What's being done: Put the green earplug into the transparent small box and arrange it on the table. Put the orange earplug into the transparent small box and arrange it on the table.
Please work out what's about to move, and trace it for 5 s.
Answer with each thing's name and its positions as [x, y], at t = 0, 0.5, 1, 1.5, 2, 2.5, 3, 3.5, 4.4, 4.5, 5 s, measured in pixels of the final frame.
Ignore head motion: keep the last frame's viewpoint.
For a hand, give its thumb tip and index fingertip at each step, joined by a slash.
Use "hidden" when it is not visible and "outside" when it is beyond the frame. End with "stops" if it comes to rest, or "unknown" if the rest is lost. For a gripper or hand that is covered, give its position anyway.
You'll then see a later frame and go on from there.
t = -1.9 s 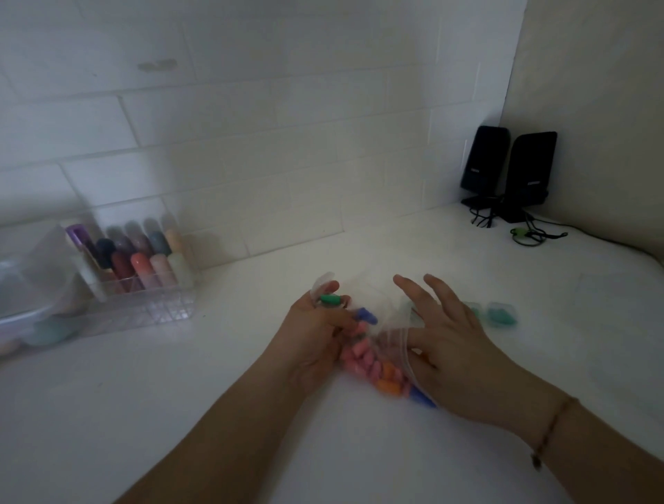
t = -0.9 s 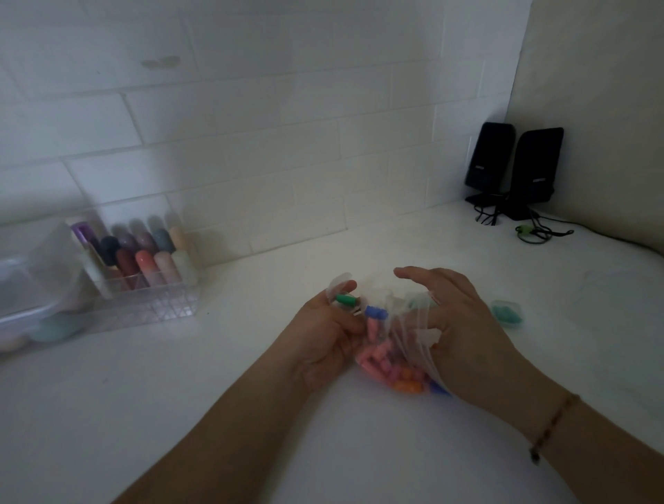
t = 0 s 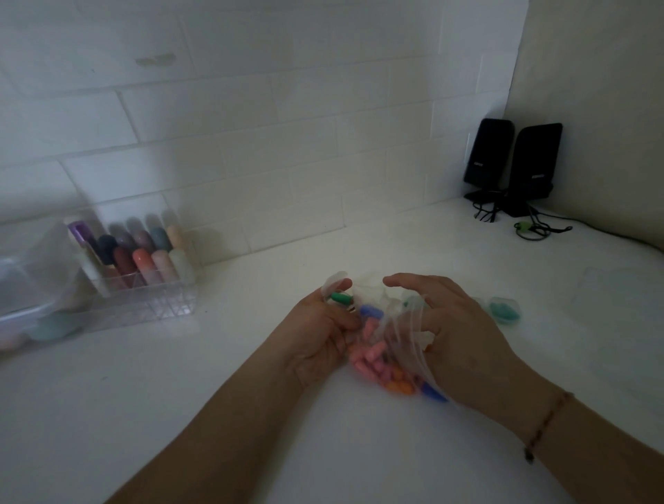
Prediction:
clear zip bag of colorful earplugs: [390, 354] [392, 343] [409, 363] [409, 363] [409, 363] [409, 363] [446, 361] [397, 334] [353, 326] stops
small transparent box: [339, 293] [317, 280] [340, 281] [379, 304] [386, 315] [389, 315] [537, 250] [524, 313] hidden hidden hidden
green earplug: [341, 298] [318, 286] [337, 291] [372, 308] [377, 319] [382, 319] [538, 250] [532, 314] hidden hidden hidden
green earplug: hidden [426, 325] [452, 265] [409, 297] [391, 317] [393, 317] [546, 250] [540, 314] hidden hidden hidden
small transparent box: hidden hidden hidden hidden hidden hidden hidden hidden [632, 321] [586, 294] [462, 268]
left hand: [361, 327]/[363, 282] [336, 310]/[335, 269] [360, 275]/[366, 257] [384, 271]/[425, 289] [382, 273]/[419, 306] [400, 342]/[385, 250] [461, 389]/[462, 319] [455, 344]/[462, 319] [639, 340]/[597, 287] [589, 291]/[549, 259] [462, 257]/[467, 252]
right hand: [386, 337]/[380, 333] [433, 327]/[436, 324] [474, 262]/[457, 254] [406, 317]/[404, 288] [386, 330]/[386, 313] [400, 313]/[396, 314] [549, 238]/[535, 235] [548, 313]/[544, 311] [626, 340]/[594, 315] [571, 304]/[558, 277] [485, 278]/[482, 258]

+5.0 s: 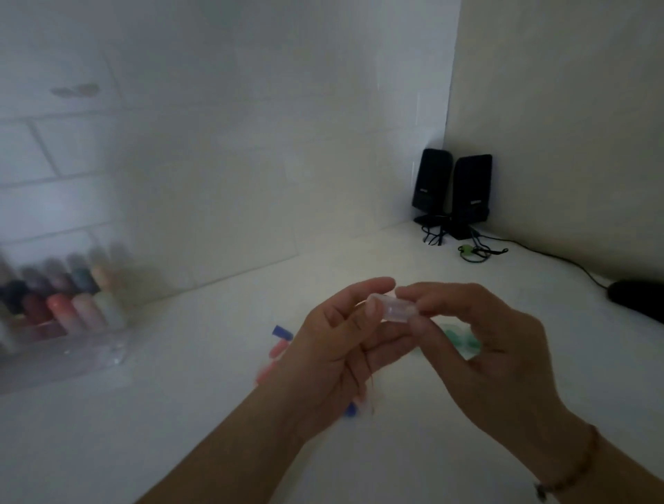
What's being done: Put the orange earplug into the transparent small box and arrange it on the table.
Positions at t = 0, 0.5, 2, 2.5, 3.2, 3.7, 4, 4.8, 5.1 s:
small transparent box: [393, 308] [394, 315] [300, 299] [341, 323] [383, 313] [372, 331] [366, 331] [323, 291] [324, 290]
orange earplug: hidden hidden [345, 372] [407, 315] [382, 329] [366, 337] [361, 335] [325, 290] [322, 293]
left hand: [389, 298]/[401, 287] [400, 311]/[402, 304] [304, 275]/[320, 264] [342, 298]/[368, 294] [379, 311]/[402, 305] [356, 298]/[380, 295] [360, 294]/[385, 291] [297, 273]/[329, 261] [299, 272]/[332, 259]
right hand: [415, 318]/[411, 297] [409, 319]/[409, 315] [336, 364]/[351, 374] [399, 322]/[400, 312] [361, 351]/[367, 347] [365, 357]/[381, 327] [372, 351]/[377, 338] [361, 370]/[351, 371] [344, 394]/[324, 392]

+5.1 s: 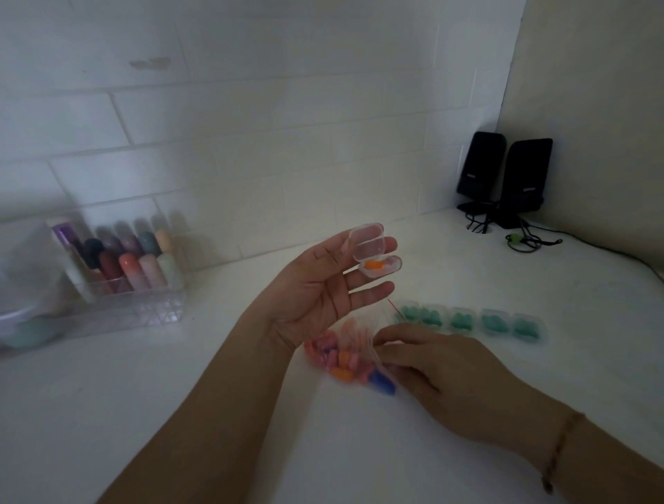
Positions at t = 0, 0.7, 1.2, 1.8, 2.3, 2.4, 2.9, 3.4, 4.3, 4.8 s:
clear zip bag of colorful earplugs: [351, 353] [351, 353] [351, 353] [351, 353] [351, 353] [351, 353] [351, 353] [388, 356] [335, 333] [335, 333]
small transparent box: [378, 263] [393, 280] [404, 300] [417, 317] [432, 316] [441, 305] [470, 294] [561, 315] [569, 339] [569, 339]
orange earplug: [375, 265] [386, 284] [398, 308] [410, 325] [427, 319] [435, 307] [464, 294] [556, 315] hidden hidden
orange earplug: hidden [391, 343] [440, 294] [426, 322] [437, 315] [444, 303] [475, 293] [565, 315] hidden hidden
clear plastic bag of empty boxes: [612, 327] hidden hidden hidden hidden hidden hidden hidden [638, 350] [636, 363]
left hand: [355, 244]/[386, 233] [373, 262]/[401, 244] [393, 283]/[417, 264] [406, 300]/[436, 280] [424, 331]/[447, 292] [434, 322]/[441, 266] [479, 346]/[463, 253] [401, 350]/[428, 326] [578, 312]/[568, 296] [596, 317]/[582, 290]
right hand: [391, 363]/[369, 361] [403, 350]/[392, 343] [450, 306]/[447, 293] [436, 322]/[422, 315] [435, 311]/[437, 280] [442, 304]/[447, 268] [474, 294]/[468, 276] [552, 312]/[564, 305] outside [641, 297]/[634, 294]

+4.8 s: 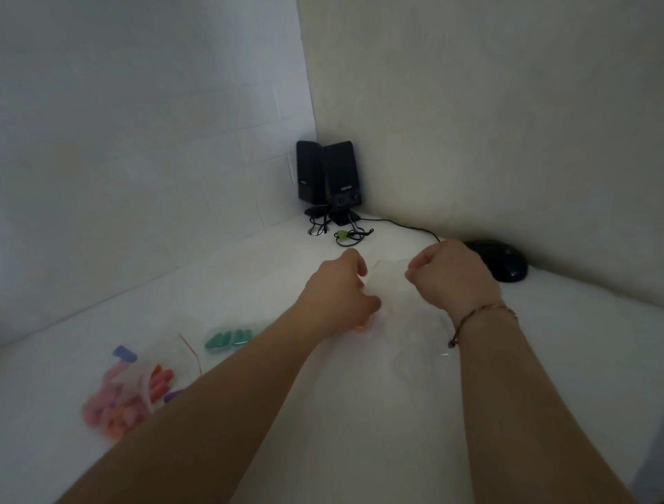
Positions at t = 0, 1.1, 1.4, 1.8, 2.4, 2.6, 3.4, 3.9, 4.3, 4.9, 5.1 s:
clear zip bag of colorful earplugs: [137, 390] [137, 390] [137, 390] [137, 390] [137, 390] [137, 390] [115, 405] [99, 418] outside stops
small transparent box: hidden [178, 326] [183, 327] [195, 333] [178, 338] [69, 297] [78, 328] [88, 328] [85, 329] [120, 333] [114, 332]
orange earplug: hidden hidden hidden hidden hidden hidden hidden hidden [114, 358] [80, 363] [67, 357]
left hand: [378, 297]/[366, 275] [155, 316]/[201, 320] [150, 318]/[213, 317] [160, 327]/[220, 323] [160, 389]/[206, 340] [39, 293]/[91, 275] [59, 319]/[94, 316] [68, 321]/[106, 316] [52, 320]/[110, 309] [93, 338]/[140, 321] [88, 335]/[139, 317]
right hand: [411, 270]/[407, 268] [189, 330]/[194, 321] [189, 324]/[202, 325] [197, 335]/[210, 334] [201, 291]/[204, 296] [178, 352]/[191, 349] [137, 397]/[140, 397] [117, 437]/[133, 421] [111, 362]/[122, 341] [80, 377]/[90, 367] [75, 385]/[74, 364]

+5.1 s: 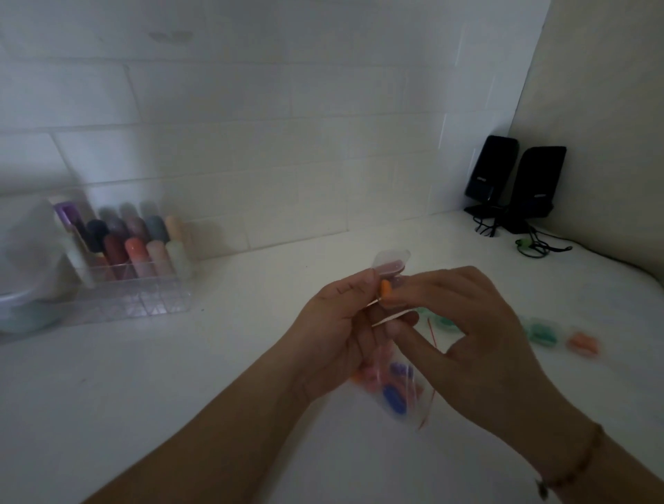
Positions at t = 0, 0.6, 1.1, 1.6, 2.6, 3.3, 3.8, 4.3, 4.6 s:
clear zip bag of colorful earplugs: [392, 379] [381, 360] [370, 356] [369, 353] [417, 371] [417, 371] [417, 371] [417, 371] [390, 347]
small transparent box: [392, 279] [334, 270] [334, 285] [336, 282] [350, 269] [408, 306] [410, 308] [507, 271] [482, 317]
orange earplug: [386, 290] [332, 278] [332, 293] [334, 288] [347, 276] [401, 314] [404, 310] [503, 271] [475, 318]
orange earplug: hidden hidden hidden hidden [500, 334] [412, 313] [413, 308] [509, 272] [485, 318]
left hand: [380, 275]/[407, 271] [338, 265]/[350, 260] [343, 276]/[348, 269] [343, 269]/[350, 265] [363, 280]/[362, 255] [410, 339]/[430, 292] [420, 310]/[413, 252] [465, 464]/[478, 295] [388, 379]/[410, 280]
right hand: [396, 318]/[385, 298] [405, 356]/[384, 343] [402, 350]/[401, 348] [396, 364]/[386, 340] [505, 348]/[483, 330] [413, 327]/[410, 310] [443, 291]/[431, 286] [503, 258]/[501, 248] [468, 311]/[466, 303]

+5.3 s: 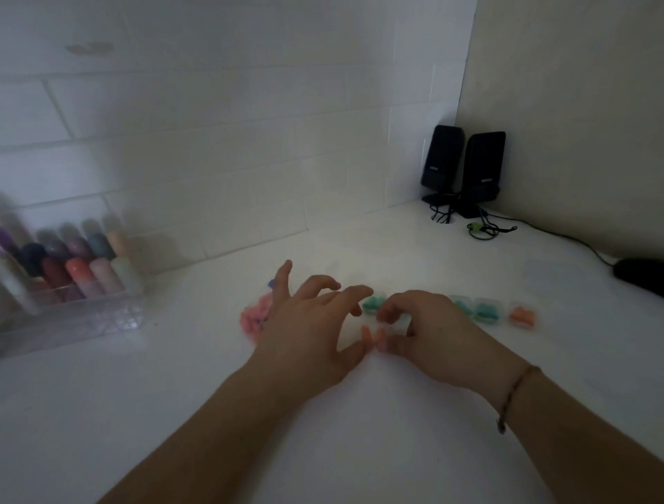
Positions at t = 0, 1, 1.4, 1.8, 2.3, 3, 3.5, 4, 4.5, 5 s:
small transparent box: hidden hidden hidden [539, 313] [371, 253] [375, 283] [381, 296] [401, 334] [357, 398] [356, 378]
clear plastic bag of empty boxes: [576, 317] [652, 324] [653, 334] hidden hidden hidden hidden hidden hidden hidden
left hand: [371, 339]/[368, 291] [567, 340]/[577, 299] [584, 345]/[590, 302] [567, 321]/[548, 292] [362, 246]/[399, 245] [367, 275]/[374, 278] [391, 298]/[384, 293] [367, 350]/[384, 341] [263, 292]/[253, 278] [251, 353]/[269, 276]
right hand: [370, 331]/[374, 315] [621, 259]/[618, 261] [615, 278]/[610, 282] [588, 313]/[562, 292] [381, 254]/[372, 221] [388, 283]/[384, 276] [389, 279]/[391, 286] [381, 304]/[389, 292] [350, 380]/[351, 372] [352, 320]/[347, 322]

